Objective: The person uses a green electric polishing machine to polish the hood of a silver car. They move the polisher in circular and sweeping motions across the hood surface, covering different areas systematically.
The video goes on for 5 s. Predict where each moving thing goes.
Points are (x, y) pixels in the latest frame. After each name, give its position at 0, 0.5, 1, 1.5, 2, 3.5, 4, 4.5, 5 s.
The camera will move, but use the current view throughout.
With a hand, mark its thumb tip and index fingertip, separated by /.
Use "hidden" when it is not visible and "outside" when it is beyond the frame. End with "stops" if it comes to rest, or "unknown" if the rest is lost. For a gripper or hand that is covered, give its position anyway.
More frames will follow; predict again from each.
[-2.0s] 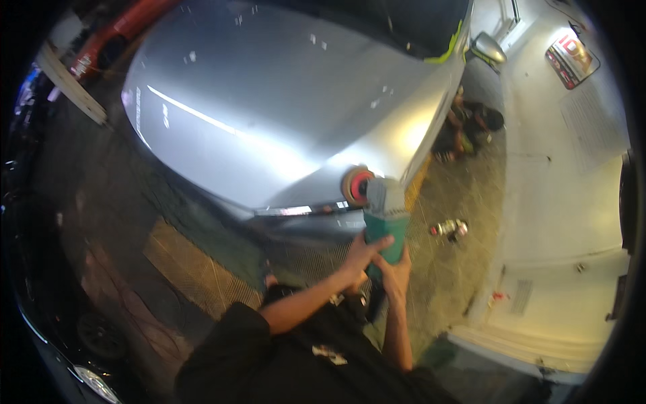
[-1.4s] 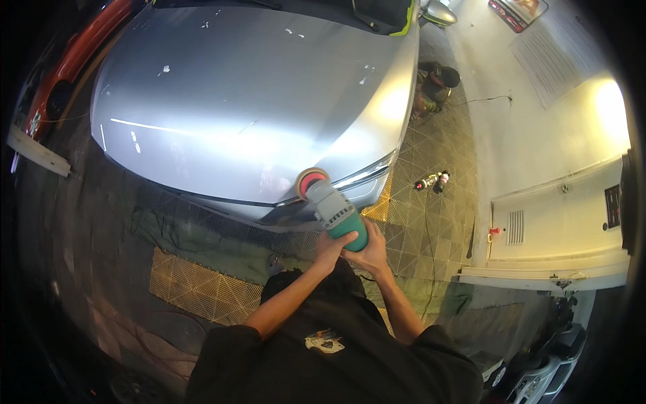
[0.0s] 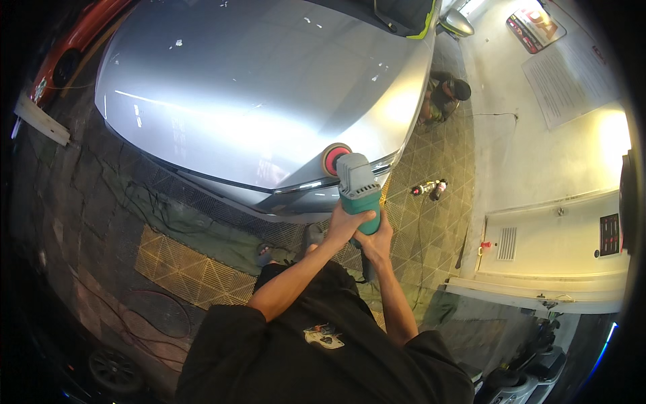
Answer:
green electric polisher: (361, 204) (330, 224) (360, 202) (397, 193) (365, 213) (426, 80) (402, 110) (421, 70) (438, 46)
left hand: (373, 213)/(365, 196) (341, 232)/(332, 218) (372, 212)/(363, 199) (405, 202)/(393, 190) (379, 220)/(363, 205) (442, 91)/(421, 88) (425, 114)/(396, 112) (439, 68)/(414, 72) (453, 55)/(428, 54)
right hand: (351, 225)/(369, 207) (328, 250)/(347, 219) (354, 230)/(371, 205) (387, 211)/(400, 204) (360, 234)/(374, 214) (445, 143)/(445, 155) (446, 155)/(446, 167) (461, 104)/(462, 116) (466, 80)/(464, 92)

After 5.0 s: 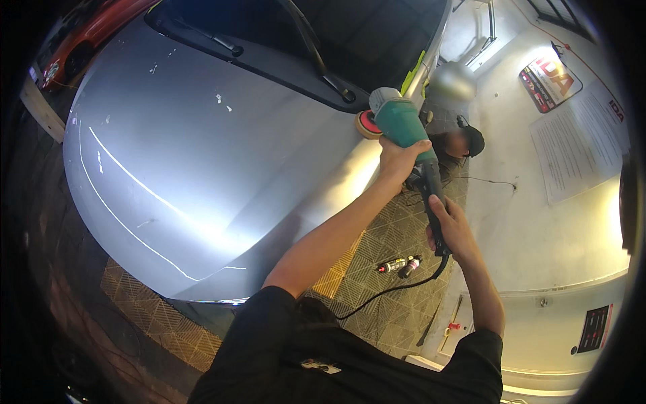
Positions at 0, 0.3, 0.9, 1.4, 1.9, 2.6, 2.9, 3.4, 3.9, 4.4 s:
green electric polisher: (405, 129) (367, 131) (353, 149) (389, 139) (330, 221) (370, 184) (333, 223) (244, 314) (297, 289) (316, 262)
left hand: (427, 144)/(396, 135) (383, 141)/(360, 129) (347, 150)/(337, 145) (399, 145)/(377, 138) (356, 221)/(326, 213) (395, 193)/(360, 184) (359, 245)/(323, 223) (255, 342)/(232, 320) (311, 322)/(277, 293) (336, 299)/(296, 264)
right hand: (432, 195)/(427, 208) (390, 210)/(386, 213) (374, 258)/(379, 213) (416, 242)/(414, 206) (420, 286)/(401, 243) (412, 281)/(408, 250) (377, 327)/(375, 299) (321, 375)/(325, 358) (364, 360)/(371, 345) (369, 356)/(375, 349)

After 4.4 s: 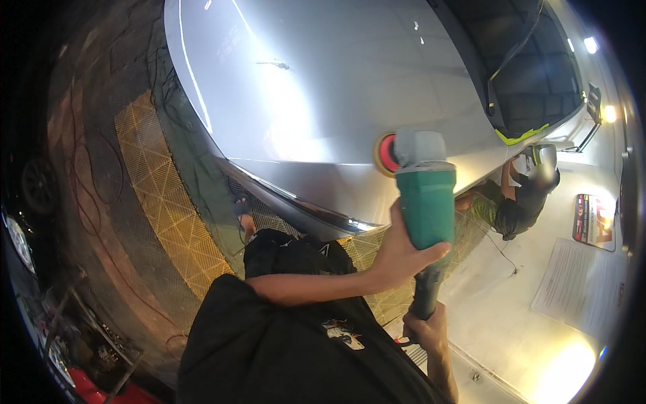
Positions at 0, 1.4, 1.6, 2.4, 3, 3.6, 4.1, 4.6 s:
green electric polisher: (428, 208) (430, 217) (405, 207) (355, 182) (342, 172) (321, 170) (317, 161) (368, 208)
left hand: (447, 246)/(412, 199) (439, 255)/(414, 201) (416, 248)/(390, 196) (365, 217)/(325, 177) (350, 207)/(308, 171) (333, 198)/(289, 170) (325, 187)/(284, 159) (376, 242)/(344, 196)
right hand: (406, 317)/(411, 314) (401, 315)/(406, 313) (393, 303)/(397, 300) (388, 269)/(395, 264) (390, 255)/(396, 248) (379, 250)/(386, 239) (373, 242)/(379, 230) (381, 289)/(389, 284)

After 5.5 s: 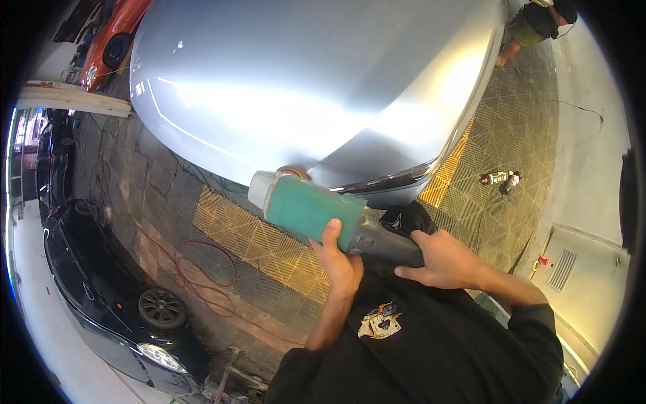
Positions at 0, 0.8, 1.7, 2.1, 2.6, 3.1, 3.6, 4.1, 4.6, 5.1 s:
green electric polisher: (323, 214) (357, 185) (409, 144) (336, 211) (351, 200) (407, 132) (383, 146) (347, 180) (457, 52) (451, 68)
left hand: (338, 222)/(323, 204) (371, 192)/(356, 173) (308, 57)/(318, 62) (225, 169)/(257, 157) (229, 165)/(264, 152) (263, 81)/(307, 74) (241, 103)/(282, 95) (224, 153)/(252, 146) outside/(345, 7) (328, 11)/(358, 14)
right hand: (401, 272)/(421, 252) (440, 274)/(441, 218) (471, 259)/(476, 197) (429, 285)/(414, 231) (454, 278)/(445, 236) (502, 236)/(501, 179) (491, 243)/(490, 184) (471, 264)/(455, 204) (553, 162)/(541, 105) (536, 198)/(533, 132)

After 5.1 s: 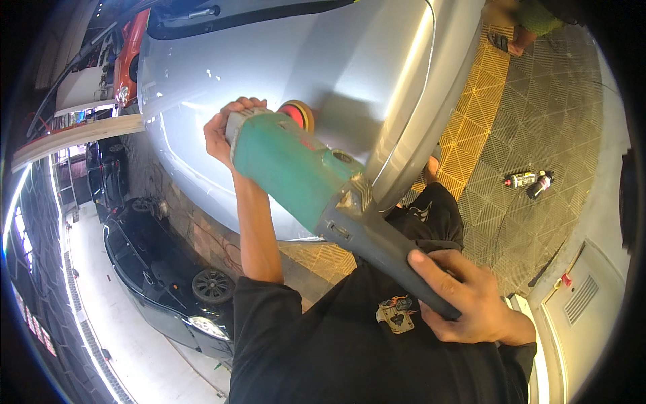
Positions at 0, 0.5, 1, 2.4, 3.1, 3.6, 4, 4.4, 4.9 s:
green electric polisher: (300, 174) (288, 207) (273, 220) (255, 235) (283, 108) (264, 158) (314, 71) (321, 51) (319, 75)
left hand: (216, 120)/(239, 110) (212, 151)/(231, 145) (202, 180)/(217, 173) (200, 205)/(214, 200) (198, 70)/(227, 64) (186, 144)/(207, 133) (216, 32)/(246, 24) (224, 14)/(254, 7) (223, 31)/(252, 23)
right hand: (427, 306)/(412, 250) (399, 318)/(378, 275) (385, 316)/(356, 272) (364, 314)/(329, 268) (424, 269)/(415, 177) (425, 267)/(389, 196) (444, 255)/(445, 164) (441, 256)/(447, 160) (437, 263)/(447, 180)

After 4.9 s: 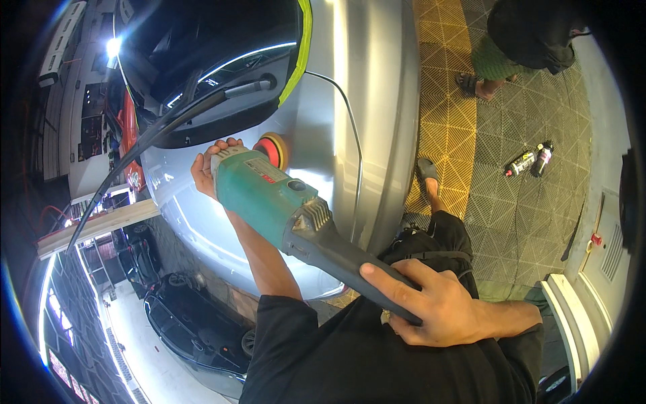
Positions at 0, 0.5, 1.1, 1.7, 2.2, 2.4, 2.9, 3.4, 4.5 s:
green electric polisher: (270, 199) (266, 254) (272, 291) (289, 180) (313, 158) (298, 205) (274, 295) (288, 180) (294, 222)
left hand: (198, 159)/(215, 149) (206, 220)/(218, 217) (222, 267)/(230, 268) (201, 120)/(222, 117) (214, 90)/(248, 84) (209, 141)/(235, 135) (225, 272)/(236, 268) (206, 123)/(233, 112) (214, 172)/(238, 161)
right hand: (395, 313)/(368, 266) (380, 331)/(347, 298) (374, 346)/(331, 316) (414, 315)/(401, 260) (436, 292)/(426, 247) (421, 312)/(407, 270) (375, 342)/(334, 311) (438, 294)/(416, 240) (438, 312)/(410, 271)

